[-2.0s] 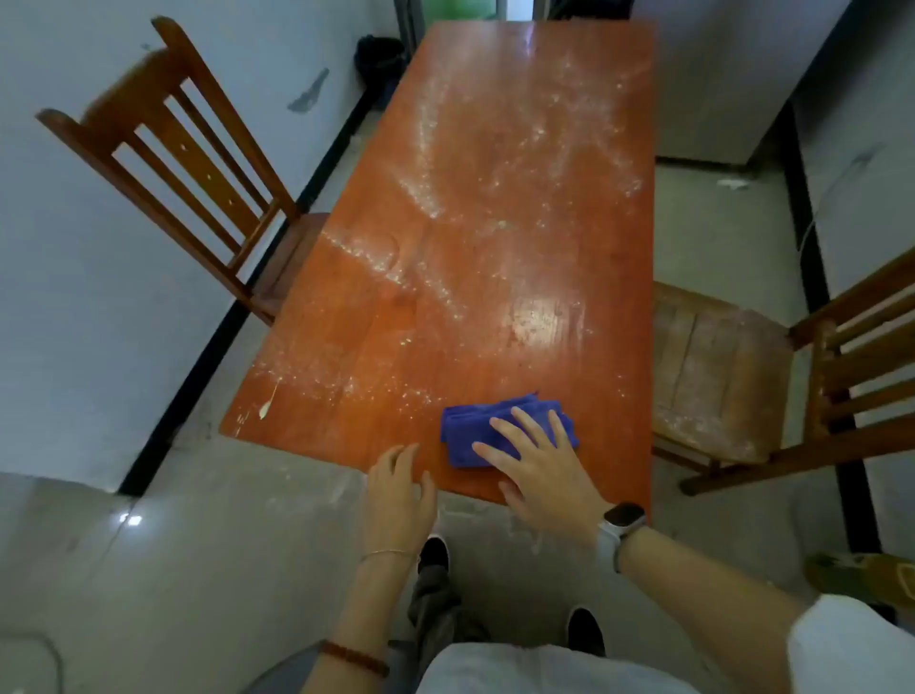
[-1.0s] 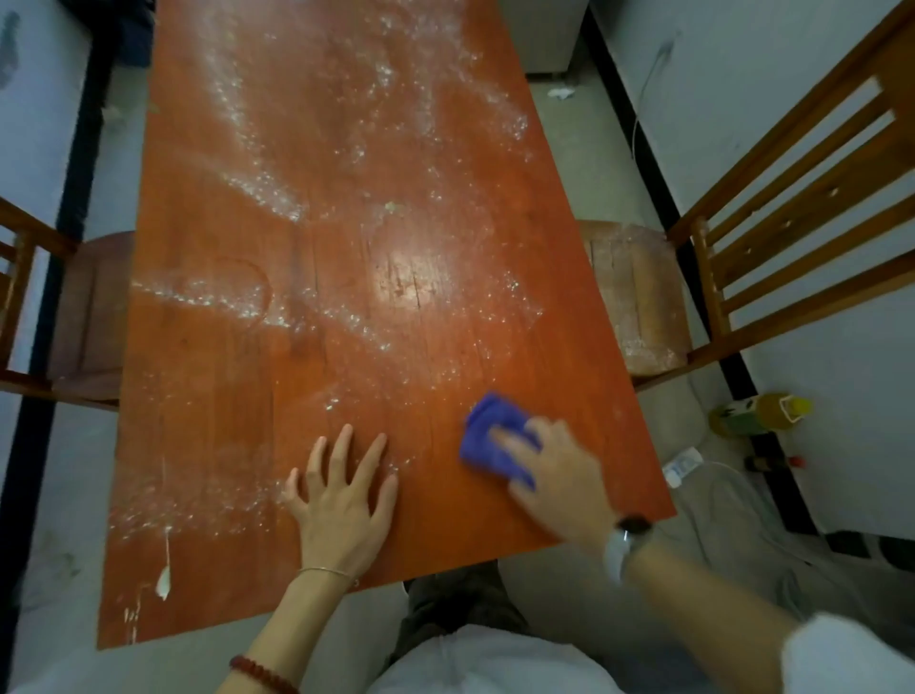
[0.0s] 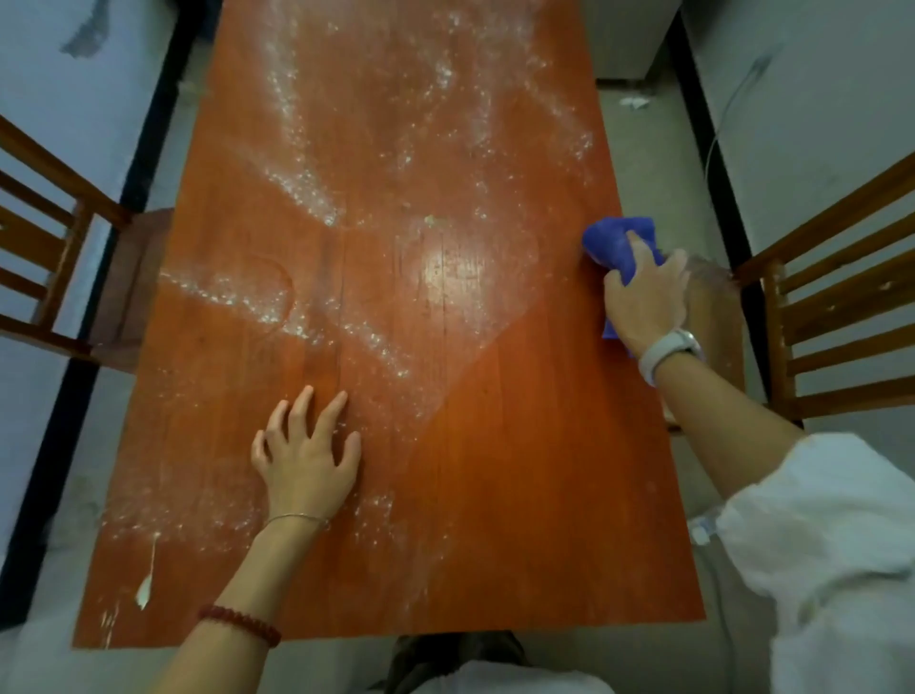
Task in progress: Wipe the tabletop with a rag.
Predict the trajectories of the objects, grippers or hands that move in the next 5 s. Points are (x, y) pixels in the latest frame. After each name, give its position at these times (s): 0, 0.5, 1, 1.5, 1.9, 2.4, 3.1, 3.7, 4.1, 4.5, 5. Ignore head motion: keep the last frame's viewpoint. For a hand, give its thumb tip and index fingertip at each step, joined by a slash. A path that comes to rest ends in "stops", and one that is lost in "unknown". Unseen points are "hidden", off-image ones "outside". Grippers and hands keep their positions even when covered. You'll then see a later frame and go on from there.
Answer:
blue rag: (622, 258) (539, 251) (394, 304) (308, 320) (269, 284) (212, 268) (150, 351) outside (441, 544) (529, 529) (235, 562)
left hand: (356, 430)/(342, 395) (346, 430)/(343, 403) (205, 420)/(183, 389) (152, 392)/(135, 362) (163, 387)/(140, 344) (162, 385)/(139, 342) (52, 411)/(64, 379) (99, 554)/(105, 508) (189, 565)/(171, 515) (212, 574)/(194, 522) (120, 538)/(116, 499)
right hand: (617, 271)/(636, 234) (541, 265)/(550, 220) (406, 315)/(390, 271) (308, 336)/(308, 288) (273, 310)/(272, 263) (221, 292)/(211, 249) (167, 369)/(148, 341) outside (433, 539)/(464, 496) (533, 548)/(540, 494) (263, 595)/(231, 550)

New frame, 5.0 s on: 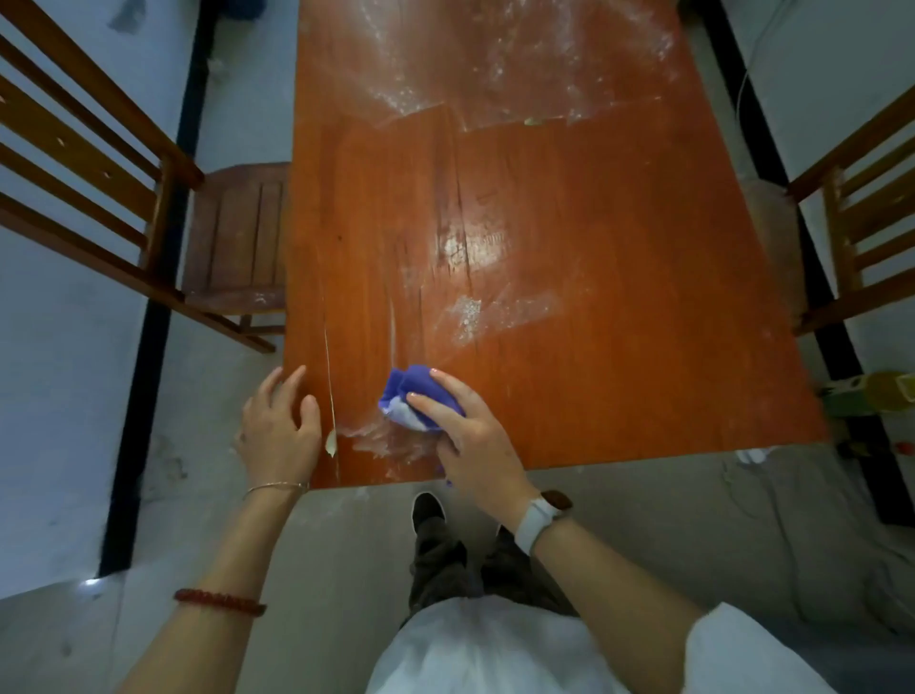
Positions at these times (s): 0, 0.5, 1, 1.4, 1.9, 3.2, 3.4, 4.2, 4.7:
blue rag: (419, 399) (465, 315) (526, 255) (481, 203) (478, 265) (262, 525) (470, 448) (679, 419) (526, 414)
left hand: (307, 394)/(294, 367) (328, 373)/(323, 354) (330, 334)/(320, 307) (302, 346)/(294, 308) (294, 347)/(294, 311) (246, 401)/(240, 361) (296, 408)/(289, 368) (361, 426)/(358, 396) (351, 389)/(344, 357)
right hand: (445, 425)/(415, 389) (481, 347)/(462, 306) (522, 293)/(520, 251) (484, 227)/(487, 179) (474, 294)/(477, 253) (295, 527)/(255, 502) (483, 459)/(469, 405) (653, 420)/(709, 394) (528, 430)/(541, 390)

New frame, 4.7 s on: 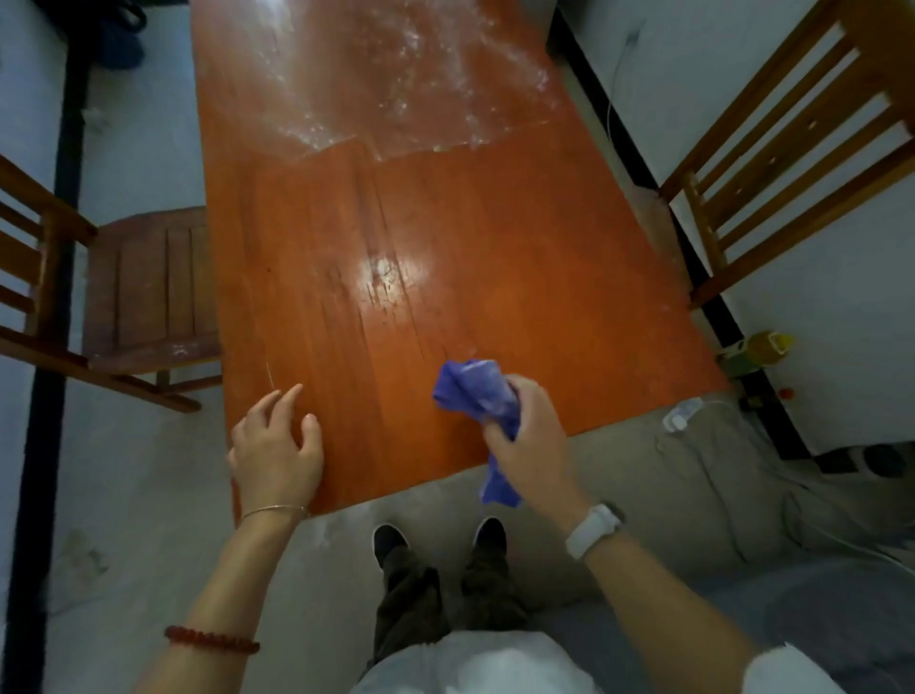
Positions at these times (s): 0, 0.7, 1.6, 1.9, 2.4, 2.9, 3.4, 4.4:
blue rag: (482, 405) (615, 297) (180, 527) (345, 393) (521, 267) (394, 198) (273, 213) (466, 139)
left hand: (307, 414)/(293, 385) (405, 338)/(393, 315) (222, 387)/(236, 360) (207, 389)/(228, 354) (233, 288)/(222, 251) (212, 238)/(213, 203) (198, 174)/(213, 156) (241, 93)/(249, 80)
right hand: (486, 419)/(491, 381) (622, 297)/(629, 278) (191, 533)/(171, 492) (335, 413)/(354, 378) (517, 266)/(547, 252) (394, 200)/(411, 183) (274, 217)/(295, 191) (446, 148)/(480, 146)

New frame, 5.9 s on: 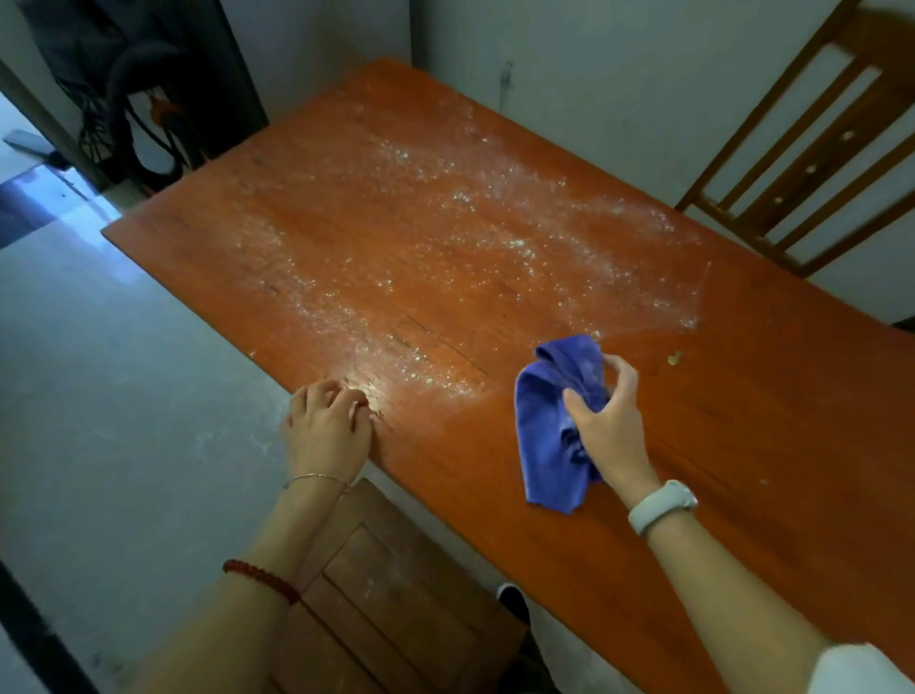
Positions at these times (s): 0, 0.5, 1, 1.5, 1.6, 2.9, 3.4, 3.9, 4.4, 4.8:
blue rag: (560, 415) (630, 364) (648, 312) (529, 301) (618, 300) (715, 340) (550, 270) (529, 343) (591, 360) (441, 417)
left hand: (360, 406)/(358, 397) (380, 382)/(362, 352) (385, 347)/(372, 319) (425, 338)/(407, 317) (419, 338)/(405, 317) (420, 339)/(406, 313) (323, 363)/(308, 338) (302, 387)/(287, 361) stops
right hand: (570, 386)/(597, 353) (606, 377)/(652, 351) (654, 318)/(680, 289) (537, 306)/(541, 268) (624, 307)/(640, 273) (701, 350)/(734, 335) (547, 286)/(561, 258) (534, 354)/(539, 324) (596, 370)/(601, 346) (442, 429)/(437, 394)

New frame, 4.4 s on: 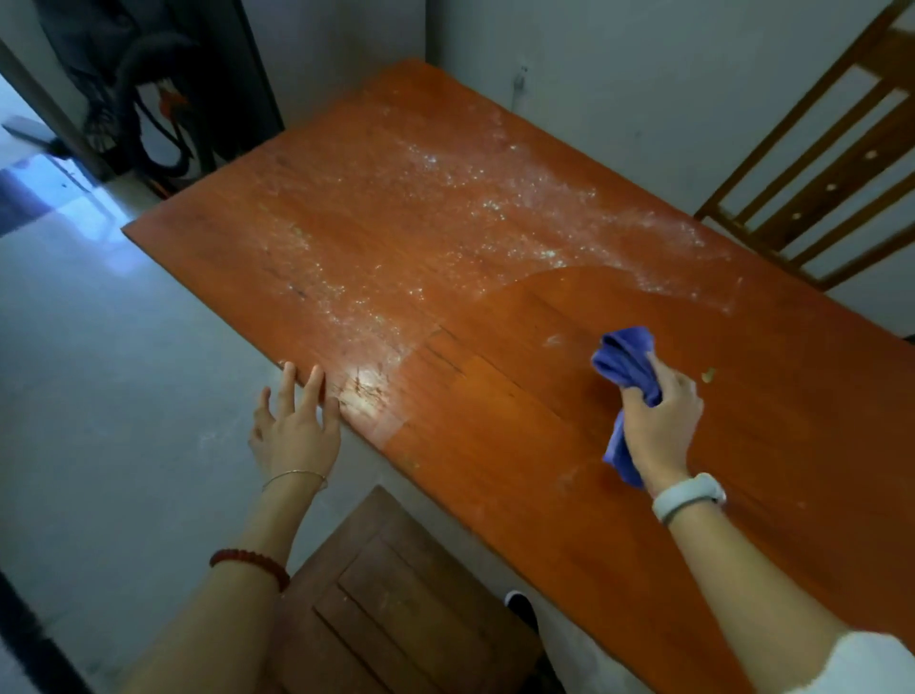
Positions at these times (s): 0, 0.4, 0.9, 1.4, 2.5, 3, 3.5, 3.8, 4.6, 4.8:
blue rag: (629, 378) (487, 437) (372, 437) (354, 593) outside outside (2, 577) (102, 497) (420, 378) (276, 266)
left hand: (333, 396)/(315, 368) (333, 394)/(315, 366) (325, 399)/(315, 371) (266, 519)/(260, 483) unknown
right hand: (635, 389)/(639, 364) (489, 450)/(483, 413) (394, 440)/(364, 413) (370, 571)/(330, 549) outside outside outside/(28, 541) (92, 515)/(136, 459) (395, 380)/(439, 378) (259, 282)/(288, 259)

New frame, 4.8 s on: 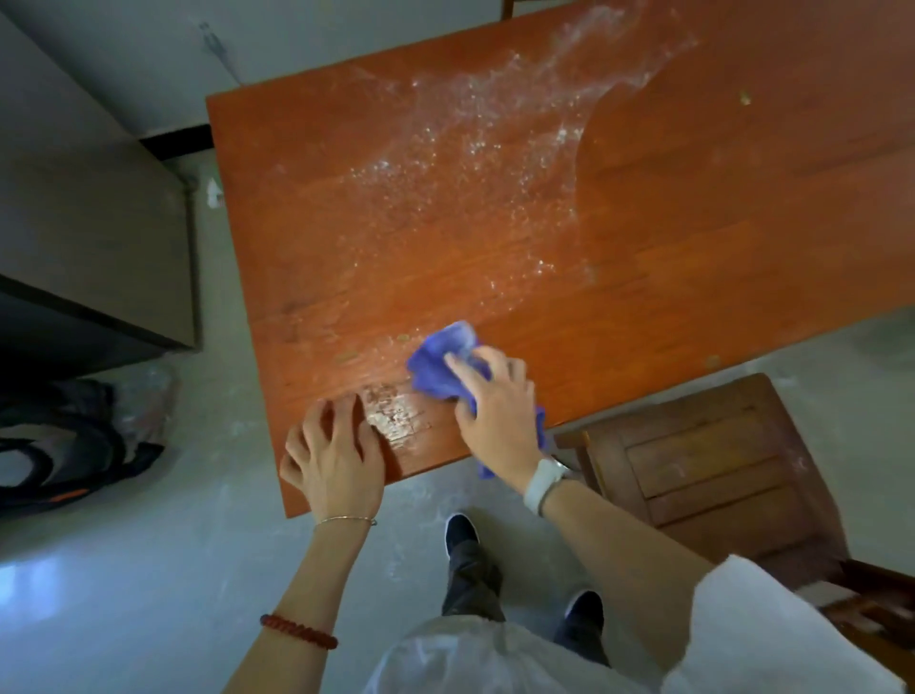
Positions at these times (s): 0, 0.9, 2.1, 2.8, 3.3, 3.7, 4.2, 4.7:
blue rag: (453, 372) (317, 496) (595, 230) (528, 200) (241, 440) (237, 425) (450, 246) (610, 129)
left hand: (368, 423)/(353, 399) (187, 460)/(177, 432) (337, 353)/(276, 333) (339, 355)/(279, 335) (140, 426)/(135, 405) (144, 451)/(143, 435) (274, 321)/(250, 297) (338, 254)/(295, 237)
right hand: (463, 398)/(451, 358) (354, 493)/(309, 472) (608, 240)/(616, 202) (536, 212)/(541, 173) (252, 453)/(220, 453) (256, 426)/(229, 425) (460, 248)/(443, 210) (595, 149)/(618, 116)

